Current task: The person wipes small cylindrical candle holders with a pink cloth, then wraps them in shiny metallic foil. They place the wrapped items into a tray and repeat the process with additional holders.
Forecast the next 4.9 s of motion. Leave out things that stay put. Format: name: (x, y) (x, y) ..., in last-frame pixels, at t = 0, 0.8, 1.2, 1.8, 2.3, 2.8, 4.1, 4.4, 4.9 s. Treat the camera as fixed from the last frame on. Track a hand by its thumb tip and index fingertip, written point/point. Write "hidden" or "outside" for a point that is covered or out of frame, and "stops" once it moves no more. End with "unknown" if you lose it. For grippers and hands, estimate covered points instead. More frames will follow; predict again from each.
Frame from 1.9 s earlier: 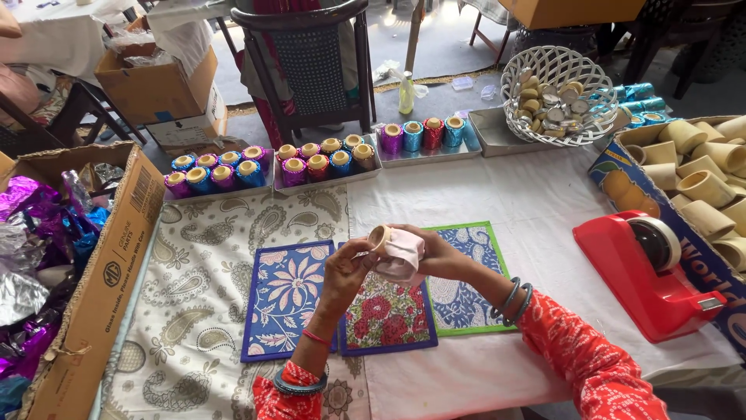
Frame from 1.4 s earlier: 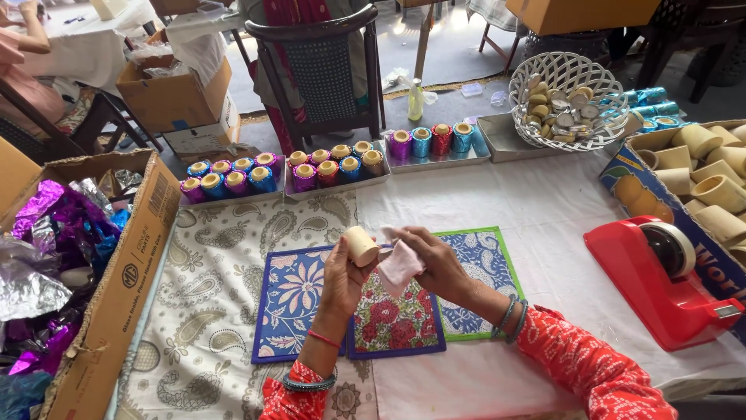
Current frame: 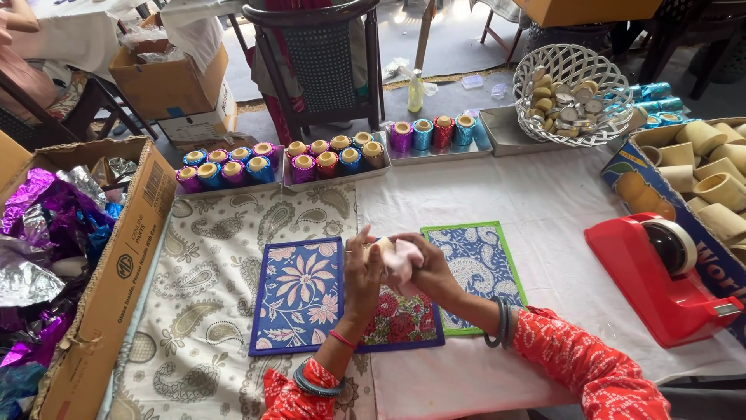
pink cloth: (401, 261) (394, 275) (389, 289) (402, 249) (408, 248) (399, 265) (412, 247) (413, 235) (400, 265)
left hand: (379, 247)/(375, 228) (370, 241)/(382, 236) (353, 239)/(375, 248) (385, 251)/(387, 227) (394, 256)/(383, 223) (385, 249)/(383, 236) (393, 258)/(385, 226) (364, 237)/(380, 235) (369, 242)/(377, 230)
right hand: (388, 274)/(391, 242) (396, 272)/(400, 246) (389, 284)/(387, 263) (404, 256)/(400, 236) (406, 249)/(405, 228) (398, 260)/(397, 237) (405, 249)/(404, 229) (407, 246)/(407, 224) (399, 261)/(393, 226)

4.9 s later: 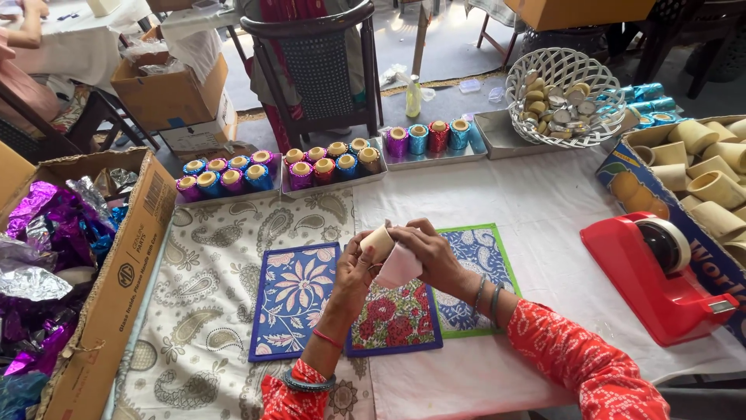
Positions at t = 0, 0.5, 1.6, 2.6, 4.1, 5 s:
cream cylindrical candle holder: (377, 244) (381, 241) (394, 266) (392, 254) (412, 259) (412, 258)
pink cloth: (399, 266) (413, 247) (417, 250) (446, 245) (504, 274) (504, 274)
left hand: (368, 244)/(377, 232) (390, 254)/(380, 229) (392, 253)/(396, 239) (403, 265)/(391, 263) (405, 281)/(397, 254) (412, 280)/(404, 254)
right hand: (398, 262)/(391, 228) (406, 246)/(403, 226) (406, 257)/(412, 238) (457, 250)/(447, 220) outside outside

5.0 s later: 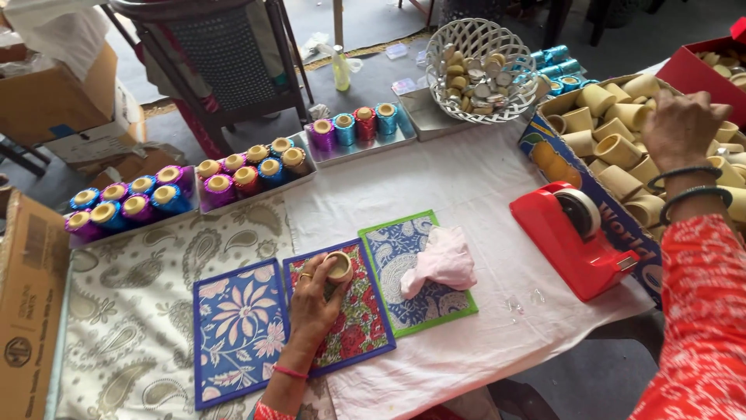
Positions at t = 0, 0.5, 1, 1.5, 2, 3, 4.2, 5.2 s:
cream cylindrical candle holder: (337, 268) (323, 278) stops
pink cloth: (442, 260) (442, 260) (442, 260) (414, 254) (382, 251) (397, 268) (383, 258) (374, 263)
small round gold tealight: hidden (360, 255) (377, 266) (376, 248) (373, 249) (365, 253) (373, 253) hidden
left hand: (345, 283)/(333, 258) (381, 291)/(352, 249) (385, 283)/(374, 252) (388, 257)/(375, 233) (385, 259)/(372, 238) (374, 263)/(367, 242) (367, 257)/(373, 241) (375, 263)/(365, 264)
right hand: (661, 115)/(663, 109) (366, 254)/(360, 244) (385, 262)/(381, 255) (423, 266)/(404, 248) (388, 269)/(381, 258) (389, 262)/(380, 261) (382, 263)/(372, 240) (376, 281)/(366, 268)

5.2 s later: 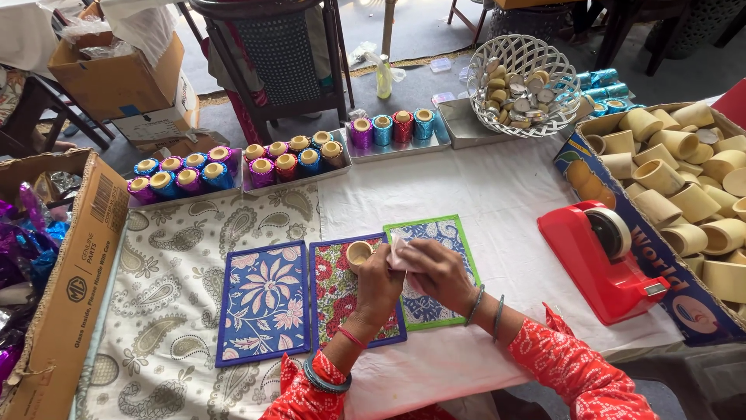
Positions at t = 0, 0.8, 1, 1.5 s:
pink cloth: (404, 257) (421, 258) (413, 257) (416, 266)
left hand: (405, 257)/(396, 257) (405, 254)/(407, 241) (409, 256)/(402, 234) (401, 253)/(391, 226)
right hand: (406, 273)/(397, 259) (416, 256)/(419, 242) (412, 261)/(414, 245) (416, 258)/(405, 246)

